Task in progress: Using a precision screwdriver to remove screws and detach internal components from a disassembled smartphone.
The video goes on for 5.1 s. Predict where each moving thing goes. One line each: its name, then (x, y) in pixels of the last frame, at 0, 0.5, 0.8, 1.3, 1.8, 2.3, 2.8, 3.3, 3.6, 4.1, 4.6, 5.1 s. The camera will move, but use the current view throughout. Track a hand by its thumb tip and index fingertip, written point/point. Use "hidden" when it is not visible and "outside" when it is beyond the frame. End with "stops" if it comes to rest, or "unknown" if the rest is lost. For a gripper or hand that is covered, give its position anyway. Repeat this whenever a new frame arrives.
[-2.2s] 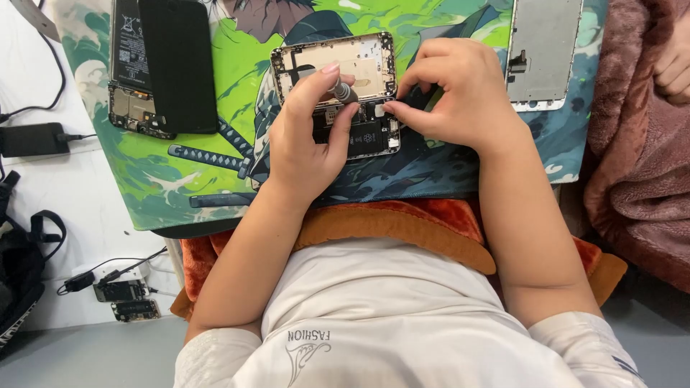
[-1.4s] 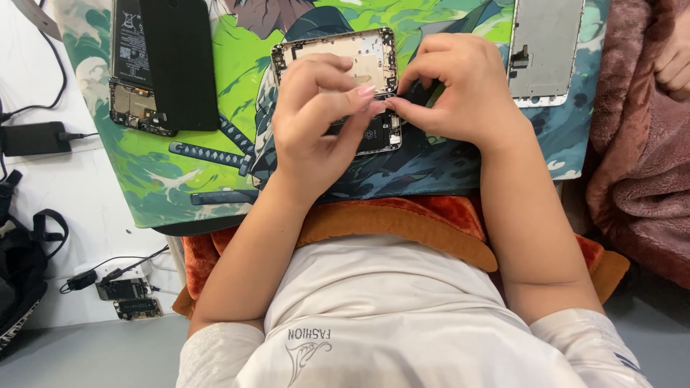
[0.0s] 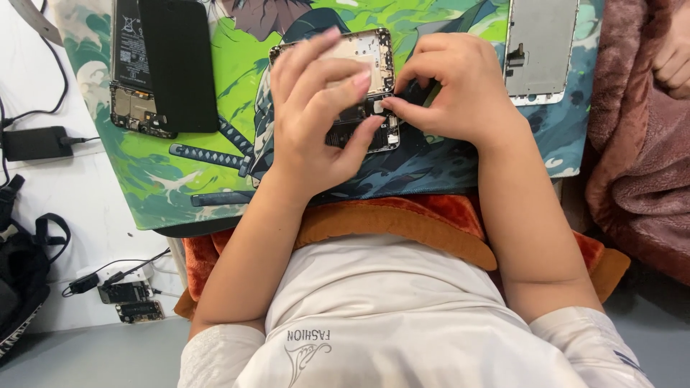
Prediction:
grey precision screwdriver: hidden (300, 55) (308, 55) (313, 59) (311, 59) (311, 59) (323, 66) (273, 63) (275, 67) (305, 92) (327, 97) (357, 104)
left hand: (376, 113)/(366, 88) (311, 69)/(274, 32) (321, 69)/(291, 32) (331, 71)/(289, 38) (331, 72)/(285, 37) (331, 73)/(283, 35) (339, 81)/(304, 46) (291, 71)/(220, 38) (291, 74)/(228, 39) (319, 103)/(287, 73) (341, 107)/(309, 79) (365, 114)/(354, 89)
right hand: (379, 97)/(399, 94) (383, 96)/(398, 93) (386, 92)/(394, 91) (345, 85)/(357, 77) (345, 78)/(351, 76) (346, 80)/(348, 76) (348, 81)/(351, 82) (391, 75)/(392, 68) (380, 102)/(398, 95) stops

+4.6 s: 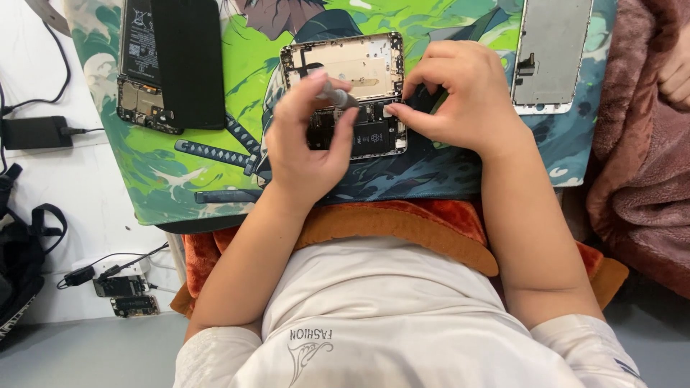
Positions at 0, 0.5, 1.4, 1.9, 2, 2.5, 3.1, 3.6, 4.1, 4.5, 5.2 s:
grey precision screwdriver: (340, 98) (370, 106) hidden hidden hidden (303, 51) (333, 60) (345, 71) (356, 83) (366, 93) (391, 117)
left hand: (352, 108)/(323, 79) (376, 116)/(368, 91) (390, 113)/(395, 132) (404, 139)/(414, 114) (385, 109)/(414, 95) (321, 68)/(271, 31) (347, 76)/(316, 39) (360, 87)/(324, 51) (368, 99)/(376, 82) (366, 101)/(366, 80) (396, 128)/(393, 103)
right hand: (387, 105)/(407, 99) (386, 104)/(407, 99) (387, 101)/(409, 98) (400, 102)/(410, 96) (404, 97)/(410, 96) (387, 103)/(408, 97) (390, 86)/(394, 89) (368, 85)/(374, 82) (380, 85)/(377, 88) (375, 94)/(375, 93) (394, 102)/(417, 95)

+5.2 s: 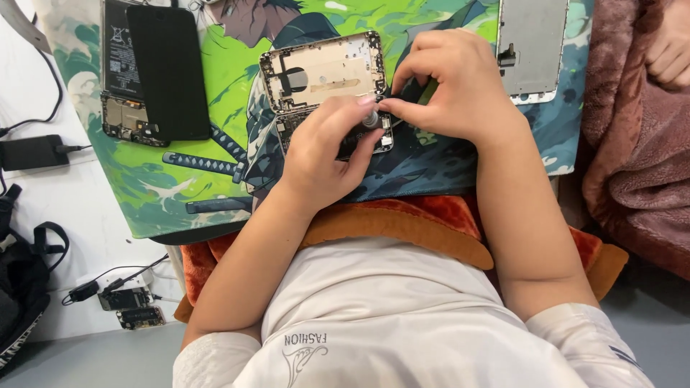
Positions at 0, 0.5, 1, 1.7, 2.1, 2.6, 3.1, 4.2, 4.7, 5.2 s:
grey precision screwdriver: (370, 117) (377, 125) (380, 125) hidden hidden (294, 68) (311, 61) (331, 81) (332, 83) (321, 98)
left hand: (376, 128)/(369, 104) (380, 136)/(379, 112) (382, 135)/(384, 111) (381, 152)/(396, 164) (379, 158)/(400, 165) (310, 80)/(264, 54) (325, 76)/(295, 51) (346, 96)/(307, 72) (345, 94)/(307, 73) (334, 110)/(300, 91)
right hand: (377, 102)/(399, 94) (382, 98)/(396, 94) (387, 97)/(395, 93) (383, 95)/(395, 95) (388, 96)/(397, 92) (379, 99)/(396, 96) (378, 93)/(397, 94) (360, 87)/(366, 84) (358, 89)/(365, 85) (391, 71)/(393, 76)

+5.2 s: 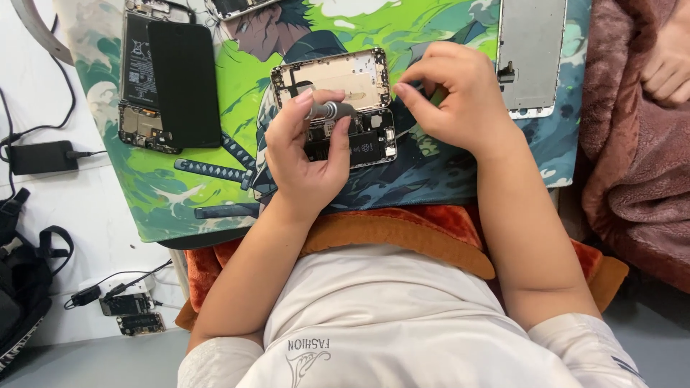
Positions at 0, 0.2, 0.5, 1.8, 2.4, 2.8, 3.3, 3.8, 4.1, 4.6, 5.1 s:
grey precision screwdriver: (331, 110) (354, 136) (383, 151) hidden hidden hidden hidden (342, 108) (348, 103) (336, 107) (289, 89)
left hand: (342, 121)/(312, 102) (364, 145)/(344, 125) (386, 159)/(386, 139) (394, 170)/(409, 173) (397, 170)/(409, 175) (393, 176)/(412, 184) (396, 161)/(403, 153) (316, 119)/(305, 103) (315, 118)/(299, 99) (306, 116)/(289, 99) (296, 103)/(252, 77)
right hand: (397, 85)/(398, 90) (380, 122)/(403, 112) (382, 121)/(405, 112) (384, 116)/(404, 112) (382, 118)/(401, 111) (386, 120)/(402, 112) (382, 122)/(400, 113) (379, 111)/(379, 101) (397, 96)/(405, 100) (386, 107)/(391, 113) (387, 92)/(384, 76)

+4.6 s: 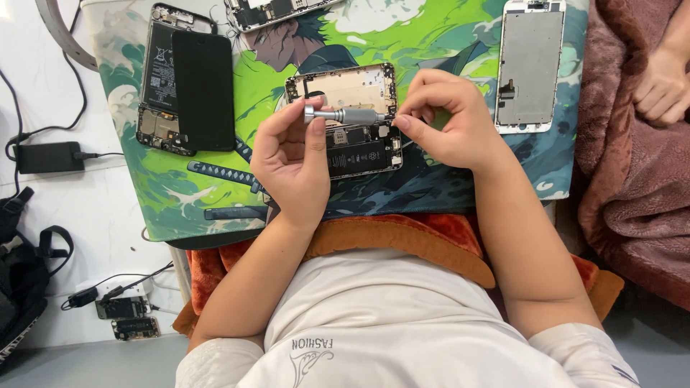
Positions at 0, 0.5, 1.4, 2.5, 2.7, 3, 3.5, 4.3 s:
grey precision screwdriver: (348, 115) (305, 97) (334, 99) (340, 103) (341, 103) (311, 112) (326, 119) (340, 126)
left hand: (319, 122)/(304, 106) (311, 110)/(272, 84) (342, 110)/(304, 85) (347, 113)/(318, 88) (347, 114)/(318, 90) (319, 122)/(289, 99) (333, 127)/(320, 108) (339, 134)/(338, 115)
right hand: (394, 117)/(398, 123) (395, 104)/(392, 89) (366, 115)/(373, 106) (370, 114)/(373, 113) (369, 114)/(373, 112) (397, 102)/(398, 94) (389, 123)/(403, 113) (387, 123)/(403, 116)

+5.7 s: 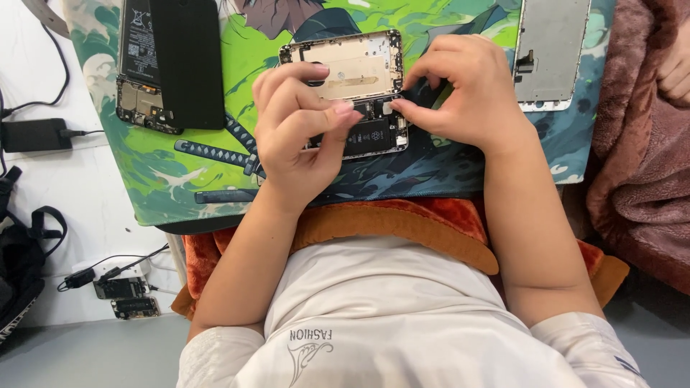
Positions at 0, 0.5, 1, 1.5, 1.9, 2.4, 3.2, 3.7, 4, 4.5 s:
grey precision screwdriver: hidden (321, 67) (338, 51) (348, 60) hidden hidden (360, 73) (359, 73) (361, 82) (399, 104)
left hand: (353, 107)/(346, 116) (335, 81)/(306, 45) (353, 64)/(321, 23) (368, 74)/(324, 30) (377, 92)/(400, 73) (384, 95)/(393, 69) (372, 88)/(348, 55) (372, 87)/(348, 54) (372, 95)/(352, 62) (403, 116)/(405, 86)
right hand: (390, 100)/(408, 92) (390, 101)/(409, 93) (389, 88)/(393, 84) (376, 82)/(379, 85) (383, 86)/(408, 96) (387, 90)/(406, 95) (375, 92)/(381, 91) (378, 98)/(385, 84) (420, 64)/(422, 72) (400, 96)/(417, 96)

